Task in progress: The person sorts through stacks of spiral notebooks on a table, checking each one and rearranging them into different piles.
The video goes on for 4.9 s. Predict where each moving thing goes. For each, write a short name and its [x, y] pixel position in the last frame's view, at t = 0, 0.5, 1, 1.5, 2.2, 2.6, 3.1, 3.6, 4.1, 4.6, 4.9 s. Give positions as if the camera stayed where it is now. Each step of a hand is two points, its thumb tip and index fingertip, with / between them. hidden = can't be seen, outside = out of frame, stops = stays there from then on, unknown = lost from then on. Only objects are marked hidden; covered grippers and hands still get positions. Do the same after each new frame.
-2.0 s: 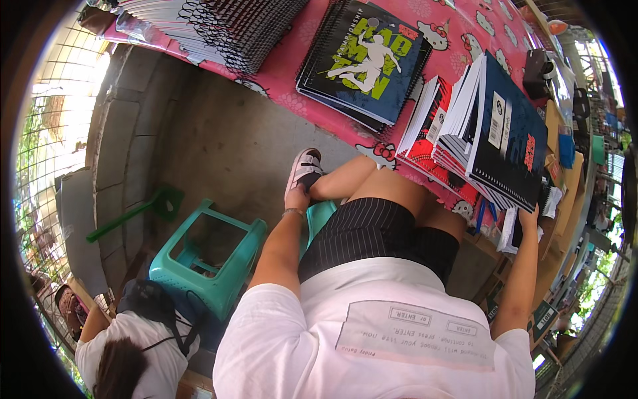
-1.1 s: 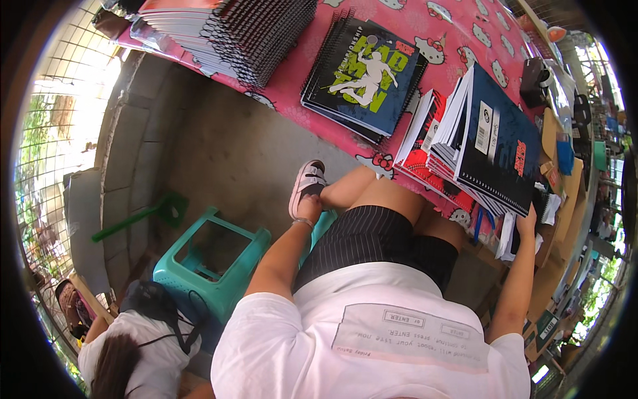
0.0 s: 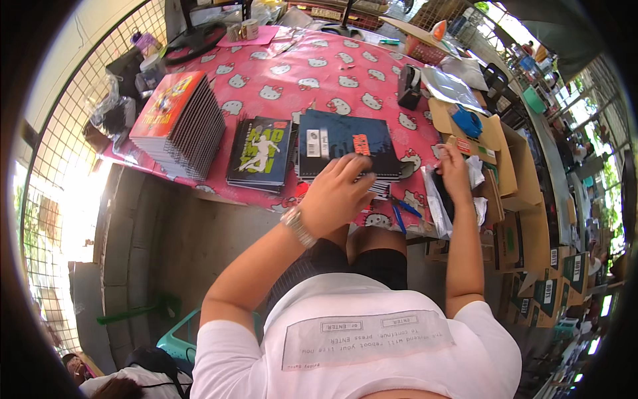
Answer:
dark blue badminton notebook: [347, 143] [350, 141] [343, 126] [344, 122] [365, 121] [363, 134] [368, 134] [368, 137] [373, 142] [380, 145] [378, 140]
olive green rubber pad: [406, 170] [406, 170] [406, 170] [406, 170] [408, 171] [448, 127] [413, 132] [436, 128] [406, 104] [408, 102] [399, 96]
black spiral binding coil: hidden [441, 159] [442, 144] [438, 140] [451, 169] [442, 177] [445, 179] [432, 169] [435, 146] [423, 144] [410, 130]
left hand: [371, 192]/[373, 179] [362, 141]/[378, 133] [394, 122]/[388, 111] [395, 122]/[393, 110] [415, 134]/[414, 127] [395, 148]/[386, 125] [392, 149]/[389, 125] [396, 150]/[388, 119] [372, 124]/[365, 101] [377, 127]/[369, 102] [359, 112]/[357, 95]
right hand: [443, 149]/[439, 146] [415, 145]/[414, 129] [416, 127]/[412, 113] [417, 127]/[414, 111] [405, 155]/[415, 156] [459, 118]/[431, 95] [422, 147]/[405, 123] [437, 144]/[410, 113] [419, 112]/[396, 90] [420, 106]/[398, 84] [437, 91]/[404, 70]

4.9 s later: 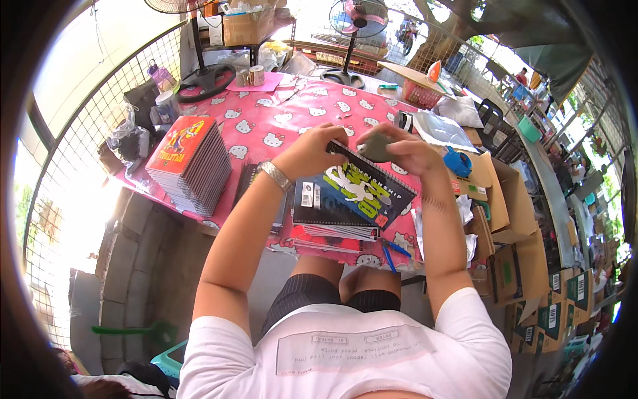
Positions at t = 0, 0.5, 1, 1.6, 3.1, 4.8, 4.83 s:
dark blue badminton notebook: [365, 186] [357, 182] [367, 175] [366, 191] [358, 149] [270, 189] [270, 189]
olive green rubber pad: [376, 148] [367, 143] [380, 147] [396, 151] [398, 211] stops
blue-handled pliers: [392, 251] [392, 251] [392, 251] [392, 251] [354, 179] [396, 252] [396, 252]
black spiral binding coil: [389, 177] [372, 168] [374, 148] [383, 175] [354, 139] [329, 183] [329, 183]
left hand: [345, 162]/[344, 146] [336, 157]/[328, 148] [345, 154]/[341, 146] [334, 168]/[331, 158] [331, 155]/[327, 152] outside/[506, 331] outside/[503, 331]
right hand: [409, 140]/[381, 123] [386, 138]/[357, 126] [395, 196]/[398, 192] [413, 141]/[381, 133] [343, 181]/[356, 155] [454, 206]/[455, 199] [455, 203]/[456, 196]

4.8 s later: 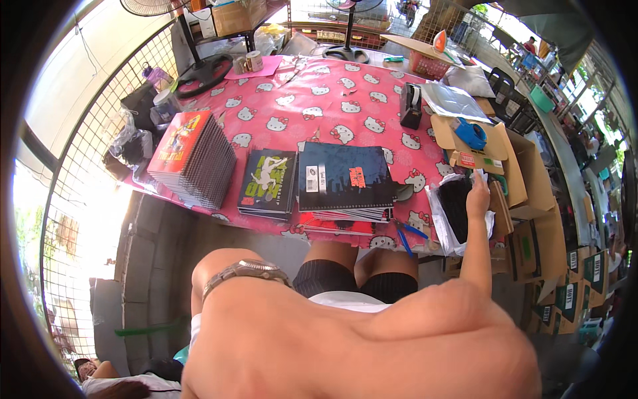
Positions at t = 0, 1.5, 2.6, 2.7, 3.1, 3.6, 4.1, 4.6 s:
dark blue badminton notebook: [345, 177] [340, 161] [343, 169] [350, 168] [354, 165] [355, 166] [364, 174] [371, 168]
olive green rubber pad: [404, 192] [404, 192] [410, 144] [408, 162] [411, 162] [407, 155] [396, 142] [376, 133]
black spiral binding coil: hidden [415, 166] [426, 199] [431, 201] [432, 203] [417, 192] [412, 176] [401, 161]
left hand: outside/[501, 380] [388, 161]/[391, 142] [377, 177]/[368, 158] [382, 179]/[372, 160] [382, 181]/[372, 160] [384, 182]/[371, 156] [357, 159]/[348, 138] [338, 144]/[337, 130]
right hand: [469, 176]/[470, 169] [406, 159]/[404, 149] [411, 151]/[400, 136] [424, 163]/[402, 142] [415, 171]/[394, 149] [411, 168]/[388, 146] [406, 145]/[385, 123] [386, 146]/[366, 132]

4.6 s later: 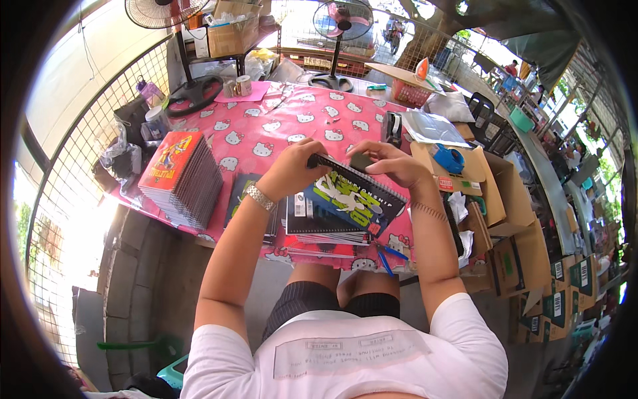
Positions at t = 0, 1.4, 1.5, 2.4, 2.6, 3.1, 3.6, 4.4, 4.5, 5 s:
dark blue badminton notebook: [356, 194] [335, 171] [341, 171] [345, 165] [344, 163] [350, 161] [353, 160] [352, 158] [351, 156] [254, 205]
olive green rubber pad: [361, 162] [391, 218] stops
blue-handled pliers: [387, 254] [387, 254] [381, 257] [350, 203] [354, 204] [366, 201] [354, 183] [336, 180] [333, 200] [373, 249]
black spiral binding coil: [384, 188] [340, 144] [346, 147] [345, 145] [344, 143] [352, 143] [357, 141] [352, 144] [351, 145] [232, 201]
left hand: [326, 170]/[325, 158] [318, 158]/[311, 162] [321, 158]/[314, 161] [329, 162]/[314, 166] [326, 161]/[313, 166] [327, 154]/[316, 149] [321, 155]/[313, 149] [316, 165]/[317, 156] [313, 169]/[314, 156] [227, 217]/[221, 210]
right hand: [370, 173]/[352, 160] [374, 240]/[385, 222] [375, 256]/[386, 239] [347, 218]/[352, 194] [348, 216]/[354, 192] [351, 214]/[358, 191] [339, 194]/[346, 171] [330, 184]/[331, 171] [330, 187]/[321, 186] [375, 253]/[379, 243]

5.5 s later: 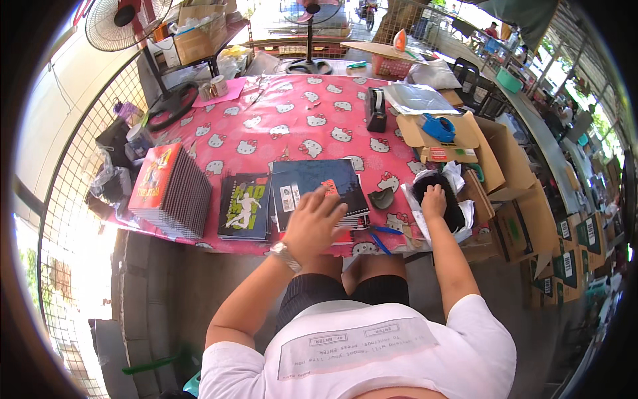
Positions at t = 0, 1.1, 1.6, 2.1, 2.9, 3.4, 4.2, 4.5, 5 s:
dark blue badminton notebook: [317, 190] [314, 168] [315, 166] [315, 163] [317, 163] [307, 164] [329, 179] [319, 179] [316, 180]
olive green rubber pad: [381, 199] [381, 199] [381, 199] [381, 199] [381, 199] [371, 199] [382, 160] [370, 155] [370, 149]
black spiral binding coil: hidden hidden [381, 166] [379, 167] [378, 163] [380, 184] [400, 195] [401, 193] [390, 186]
left hand: [335, 221]/[339, 204] [345, 162]/[339, 152] [348, 165]/[341, 155] [349, 168]/[356, 152] [356, 166]/[356, 152] [360, 177]/[356, 164] [352, 180]/[338, 159] [353, 183]/[341, 160] [354, 182]/[339, 154]
right hand: [426, 193]/[430, 191] [368, 168]/[359, 157] [367, 158]/[361, 147] [369, 167]/[371, 145] [370, 166]/[369, 145] [372, 198]/[385, 188] [384, 163]/[366, 154] [368, 162]/[355, 152] [373, 148]/[352, 141]

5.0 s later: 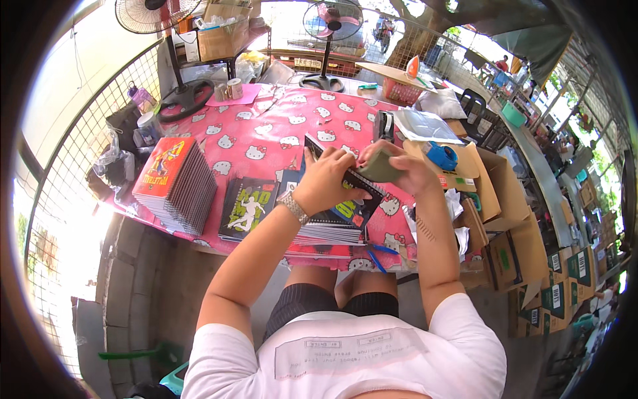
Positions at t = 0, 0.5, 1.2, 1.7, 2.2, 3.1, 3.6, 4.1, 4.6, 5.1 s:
dark blue badminton notebook: [342, 188] [344, 194] [346, 190] [348, 194] [343, 192] [324, 162] [328, 154] [332, 147] [241, 210] [254, 203]
olive green rubber pad: [381, 168] [351, 163] [356, 149] [351, 156] [335, 150] [379, 214] stops
blue-handled pliers: [378, 254] [378, 254] [378, 254] [378, 254] [378, 254] [392, 217] [310, 183] [322, 203] [373, 252] [380, 254]
black spiral binding coil: [394, 204] [382, 193] [367, 176] [372, 188] [354, 177] [323, 136] [328, 140] [335, 138] [272, 175] [232, 202]
left hand: [359, 198]/[348, 170] [340, 188]/[331, 165] [320, 170]/[313, 156] [322, 170]/[319, 163] [317, 169]/[309, 156] [300, 153]/[294, 156] [301, 162]/[301, 159] [295, 171]/[297, 158] [247, 171]/[250, 166] [326, 235]/[336, 219]
right hand: [382, 168]/[364, 159] [376, 160]/[355, 151] [365, 146]/[344, 138] [354, 155]/[334, 149] [336, 148]/[328, 145] [381, 220]/[393, 204] [308, 191]/[315, 161] [319, 196]/[313, 180] [368, 255]/[377, 242] [418, 221]/[427, 215]

